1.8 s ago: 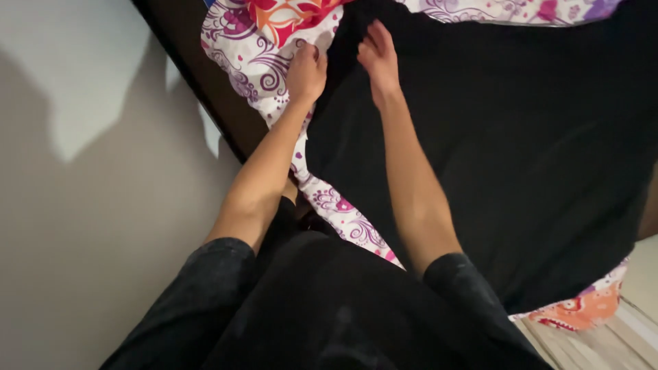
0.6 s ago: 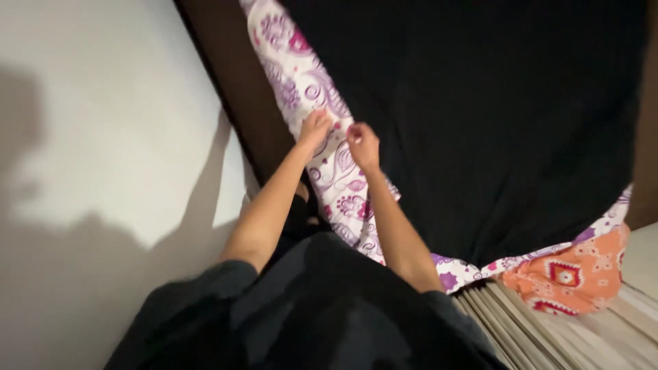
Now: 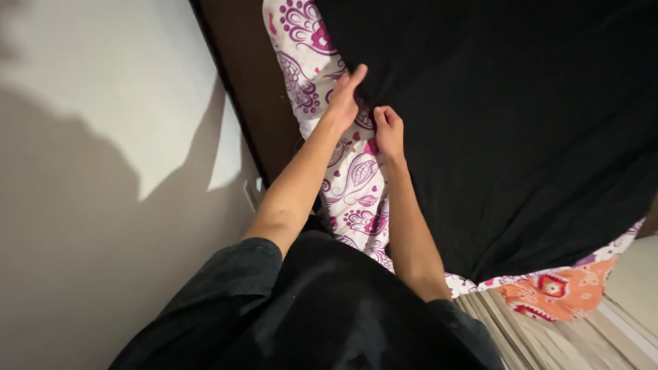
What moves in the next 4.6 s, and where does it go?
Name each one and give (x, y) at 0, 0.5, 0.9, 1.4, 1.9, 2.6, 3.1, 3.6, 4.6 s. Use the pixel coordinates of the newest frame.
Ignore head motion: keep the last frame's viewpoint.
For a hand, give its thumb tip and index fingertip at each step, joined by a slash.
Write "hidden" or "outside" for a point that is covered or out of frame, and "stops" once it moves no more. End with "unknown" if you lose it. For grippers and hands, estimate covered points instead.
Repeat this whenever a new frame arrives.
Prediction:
black cloth with silver underside: (493, 113) (487, 110) (471, 108) (457, 101) (484, 131) stops
white and purple floral bedsheet: (350, 175) (350, 175) (350, 175) (326, 193) (349, 229) (415, 298) (404, 284) (397, 283) (485, 350)
left hand: (365, 70)/(368, 64) (335, 86)/(333, 71) (311, 87)/(300, 79) (268, 61)/(253, 47) (331, 141)/(325, 130) (395, 248)/(390, 237) (405, 228)/(392, 223) (372, 240)/(365, 242) (520, 296)/(520, 286)
right hand: (377, 107)/(374, 114) (373, 116)/(372, 122) (323, 130)/(343, 102) (318, 114)/(319, 103) (363, 179)/(369, 165) (408, 276)/(410, 268) (433, 245)/(423, 242) (437, 268)/(437, 267) (564, 284)/(562, 283)

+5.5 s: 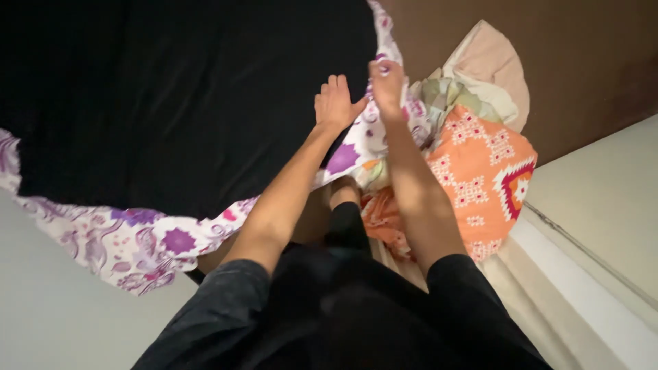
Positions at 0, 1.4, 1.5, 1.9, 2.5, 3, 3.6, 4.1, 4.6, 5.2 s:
black cloth with silver underside: (185, 87) (186, 67) (187, 72) (176, 80) (161, 98) (167, 82) (126, 111) (117, 95) (125, 73) (121, 69)
left hand: (361, 101)/(342, 83) (371, 129)/(367, 127) (374, 125)/(372, 122) (285, 68)/(270, 66) (238, 45)/(232, 38) (227, 94)/(221, 97) (125, 114)/(81, 91) (132, 119)/(132, 110) (53, 143)/(46, 138) (64, 154)/(58, 154)
right hand: (375, 63)/(383, 64) (387, 8)/(380, 7) outside (306, 23)/outside (257, 105)/(252, 98) outside (138, 133)/(136, 118) (118, 166)/(119, 158) (86, 236)/(77, 216) (95, 272)/(94, 257)

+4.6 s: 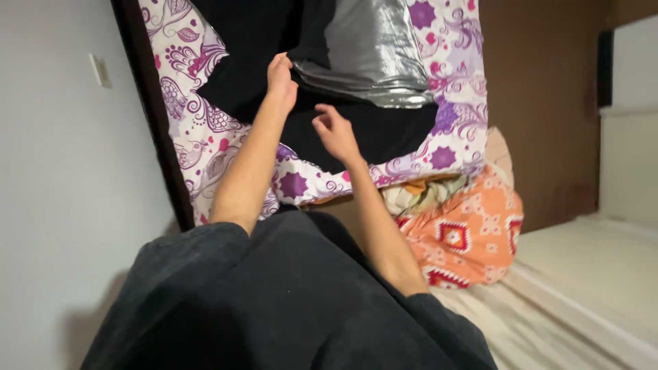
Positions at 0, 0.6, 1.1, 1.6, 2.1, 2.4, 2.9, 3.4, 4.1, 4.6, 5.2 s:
black cloth with silver underside: (308, 51) (300, 60) (298, 31) outside outside outside outside outside outside outside outside
left hand: (291, 60)/(293, 54) (279, 73)/(278, 70) (280, 80)/(279, 77) (272, 89)/(277, 84) (258, 45)/(260, 44) (268, 47)/(269, 44) outside outside outside outside outside
right hand: (316, 122)/(318, 106) (293, 156)/(296, 145) (293, 137)/(295, 129) (286, 73)/(298, 78) (247, 40)/(253, 43) (227, 23)/(233, 23) outside outside outside outside outside

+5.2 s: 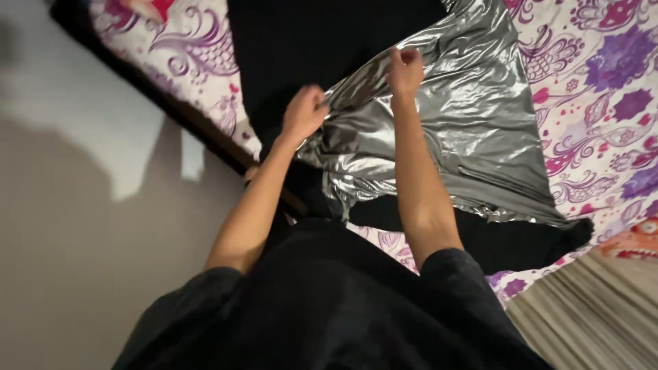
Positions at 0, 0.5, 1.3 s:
black cloth with silver underside: (401, 123) (403, 99) (374, 79)
red and orange patterned pillow: (152, 7) (152, 7) outside
left hand: (326, 109)/(321, 103) (366, 14)/(372, 17) outside
right hand: (393, 49)/(395, 54) (377, 17)/(375, 19) outside

